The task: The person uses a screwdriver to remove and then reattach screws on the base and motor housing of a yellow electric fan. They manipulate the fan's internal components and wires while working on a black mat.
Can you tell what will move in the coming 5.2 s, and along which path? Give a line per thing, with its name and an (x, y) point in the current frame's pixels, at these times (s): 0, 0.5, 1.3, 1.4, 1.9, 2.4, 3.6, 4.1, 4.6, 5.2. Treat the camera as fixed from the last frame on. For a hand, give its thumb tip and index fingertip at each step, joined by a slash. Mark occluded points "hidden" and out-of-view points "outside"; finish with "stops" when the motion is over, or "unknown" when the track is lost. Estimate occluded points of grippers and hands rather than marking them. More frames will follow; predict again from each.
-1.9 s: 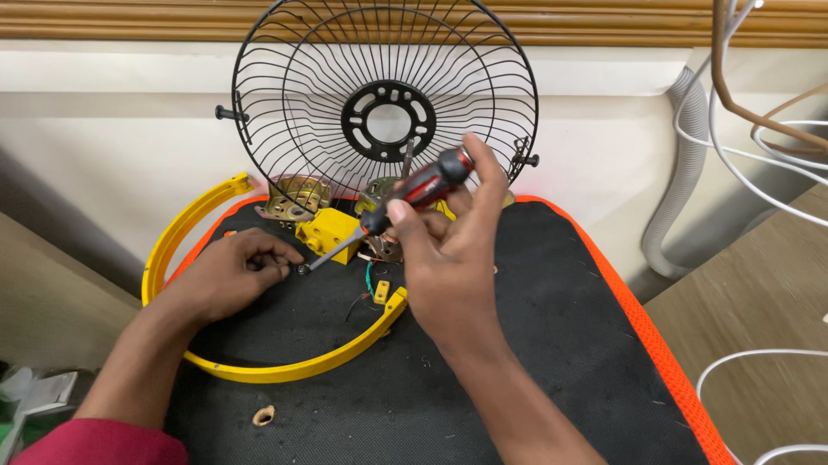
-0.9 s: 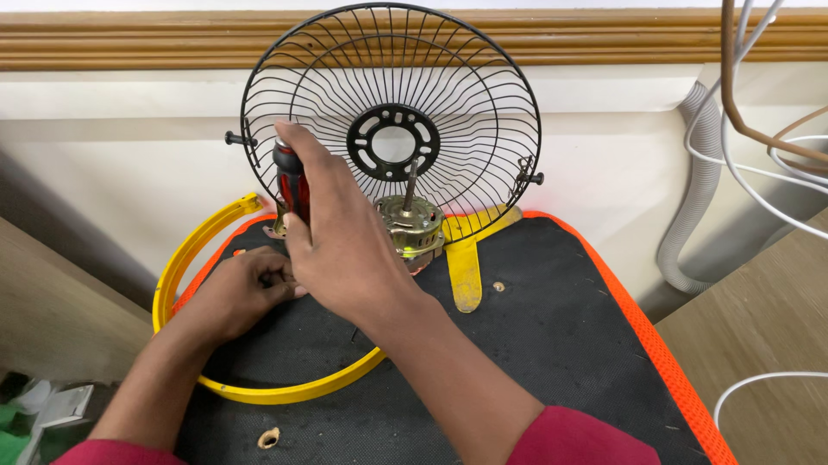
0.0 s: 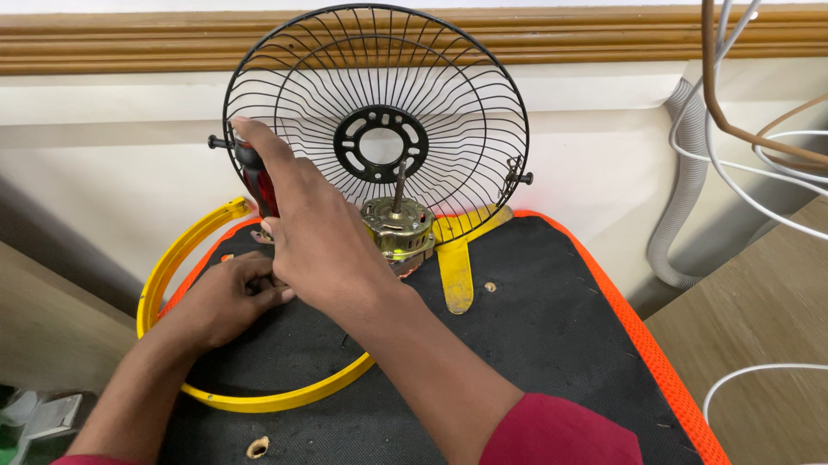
red and black screwdriver: (265, 200) (285, 208) (285, 209) (284, 209) (285, 210) (288, 209) (283, 209) (286, 211) (301, 211) (284, 211)
right hand: (268, 230)/(246, 128) (273, 222)/(276, 115) (282, 225)/(282, 115) (276, 229)/(282, 125) (271, 225)/(282, 120) (289, 230)/(290, 121) (285, 233)/(280, 121) (283, 232)/(281, 125) (291, 222)/(305, 116) (279, 231)/(282, 123)

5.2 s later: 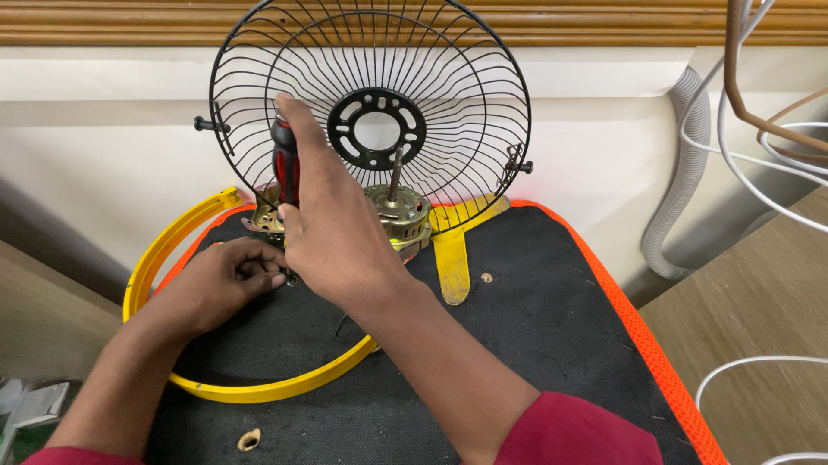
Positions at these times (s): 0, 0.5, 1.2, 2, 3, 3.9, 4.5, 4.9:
right hand: (281, 210)/(286, 94) (264, 216)/(265, 102) (267, 211)/(266, 92) (276, 211)/(262, 98) (282, 207)/(284, 97) (286, 203)/(299, 89) (283, 210)/(278, 99) (268, 212)/(280, 110)

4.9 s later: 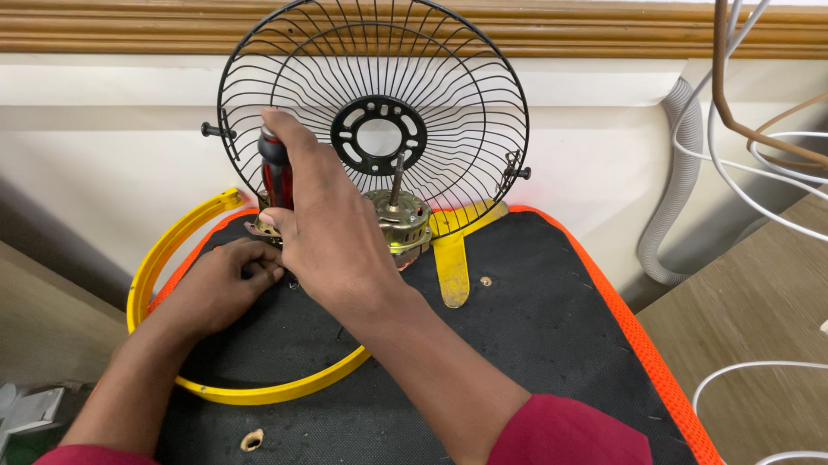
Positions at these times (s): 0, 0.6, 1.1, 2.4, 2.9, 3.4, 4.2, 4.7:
red and black screwdriver: (278, 194) (283, 193) (283, 192) (280, 191) (271, 198) (285, 167) (266, 190) (252, 185)
left hand: (280, 274)/(282, 268) (277, 273)/(277, 263) (280, 273)/(280, 267) (282, 277)/(282, 271) (281, 273)/(278, 265) (283, 232)/(276, 194) (281, 225)/(266, 184) (264, 220)/(254, 180)
right hand: (267, 217)/(278, 116) (277, 216)/(286, 92) (280, 207)/(274, 92) (272, 215)/(270, 105) (246, 221)/(262, 101) (262, 160)/(282, 103) (248, 165)/(242, 89) (244, 198)/(249, 129)

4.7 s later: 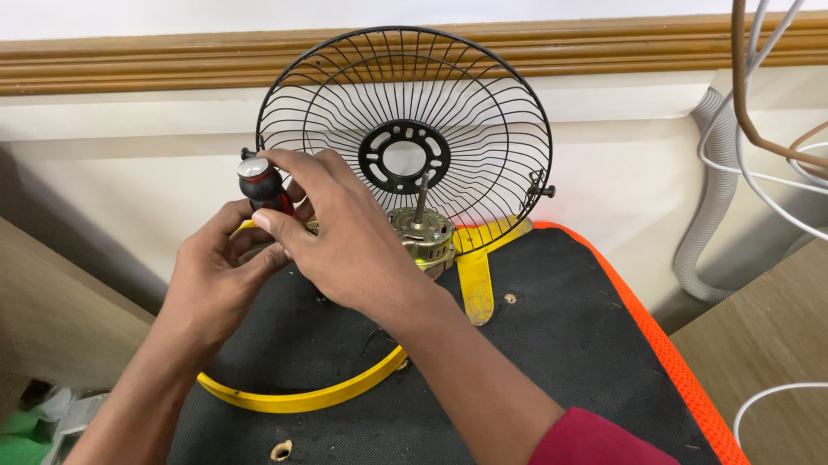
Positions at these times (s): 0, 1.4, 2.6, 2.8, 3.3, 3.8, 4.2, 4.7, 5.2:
red and black screwdriver: (276, 211) (291, 218) (296, 224) (301, 223) (296, 229) (293, 226) (319, 224) (416, 261) (434, 282)
left hand: (287, 243)/(278, 205) (294, 235)/(272, 204) (294, 229)/(279, 188) (306, 240)/(288, 196) (296, 233)/(287, 197) (299, 231)/(296, 199) (293, 258)/(293, 237) (317, 303)/(317, 284) (327, 303)/(311, 263)
right hand: (268, 224)/(274, 160) (284, 202)/(266, 137) (277, 211)/(263, 153) (282, 216)/(281, 154) (279, 208)/(276, 149) (280, 215)/(290, 162) (301, 177)/(323, 127) (449, 216)/(471, 193) (485, 247)/(498, 228)

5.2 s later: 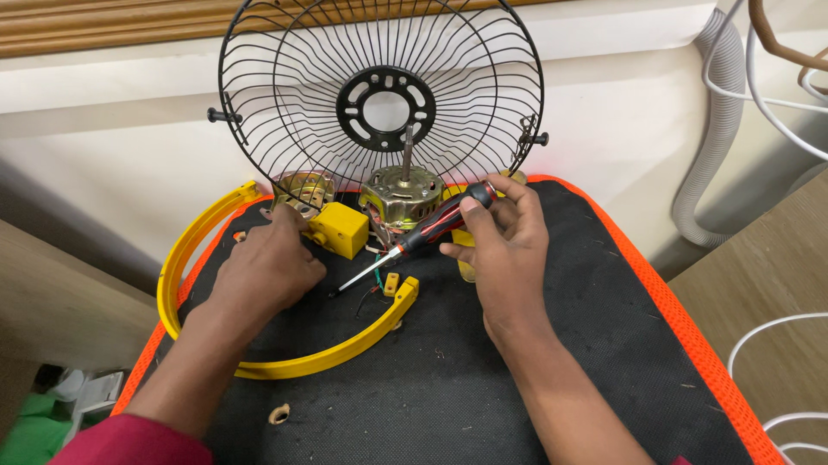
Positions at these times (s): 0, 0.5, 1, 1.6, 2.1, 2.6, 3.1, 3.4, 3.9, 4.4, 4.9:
red and black screwdriver: (417, 238) (413, 243) (412, 261) (409, 245) (410, 222) (406, 241) (392, 270) stops
small dark screw: hidden hidden (270, 239) (281, 226) (287, 224) (275, 229) (307, 239) (328, 242) (340, 240) (352, 239) (367, 237)
left hand: (314, 269)/(295, 229) (305, 267)/(283, 227) (267, 237)/(278, 223) (266, 226)/(285, 224) (276, 231)/(292, 212) (254, 217)/(285, 214) (297, 230)/(316, 225) (329, 255)/(319, 217) (333, 242)/(344, 226) (345, 251)/(353, 204) (342, 232)/(335, 203)
right hand: (470, 200)/(484, 179) (470, 208)/(483, 190) (464, 220)/(474, 201) (456, 233)/(457, 217) (480, 211)/(474, 207) (479, 222)/(472, 217) (457, 240)/(451, 234) (390, 242)/(375, 222) (346, 277)/(358, 260) (351, 272)/(368, 269) (369, 244)/(375, 237)

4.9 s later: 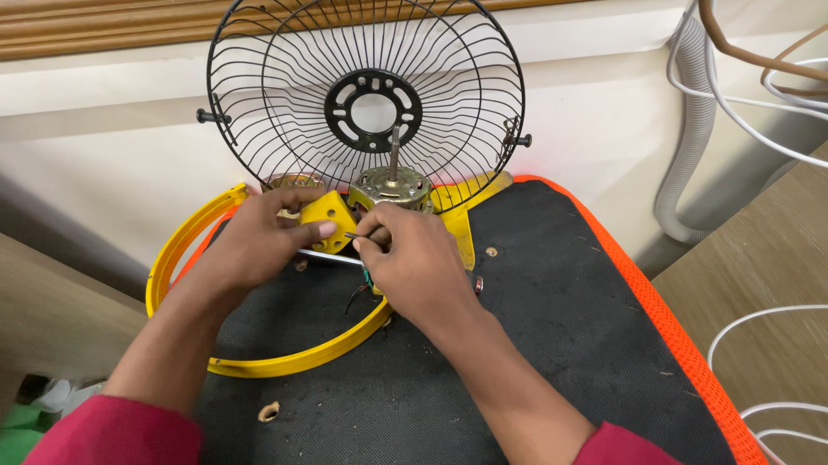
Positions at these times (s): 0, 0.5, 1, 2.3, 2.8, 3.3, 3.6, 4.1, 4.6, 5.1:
red and black screwdriver: (380, 267) (380, 267) (380, 267) (389, 258) (387, 262) (382, 265) (380, 252) (404, 195) (367, 164) (340, 116)
small dark screw: (356, 235) (349, 230) hidden (329, 224) (334, 230) (337, 230) (337, 224) (340, 225) (336, 227) (354, 230)
yellow plastic gearbox housing: (327, 221) (333, 233) (333, 236) (336, 246) (339, 256) (341, 255) (336, 250) (338, 252) (333, 252) (342, 258)
left hand: (332, 232)/(326, 203) (338, 233)/(336, 214) (355, 248)/(342, 214) (320, 223)/(337, 215) (322, 229)/(330, 232) (324, 228)/(329, 227) (336, 230)/(331, 223) (338, 233)/(335, 220) (340, 233)/(340, 215) (358, 232)/(360, 228)
right hand: (359, 242)/(364, 236) (349, 234)/(360, 228) (344, 239)/(353, 234) (436, 237)/(470, 231) (426, 238)/(463, 223) (429, 266)/(441, 221) (426, 242)/(439, 215) (427, 158)/(451, 117) (379, 173)/(407, 82) (368, 128)/(406, 14)

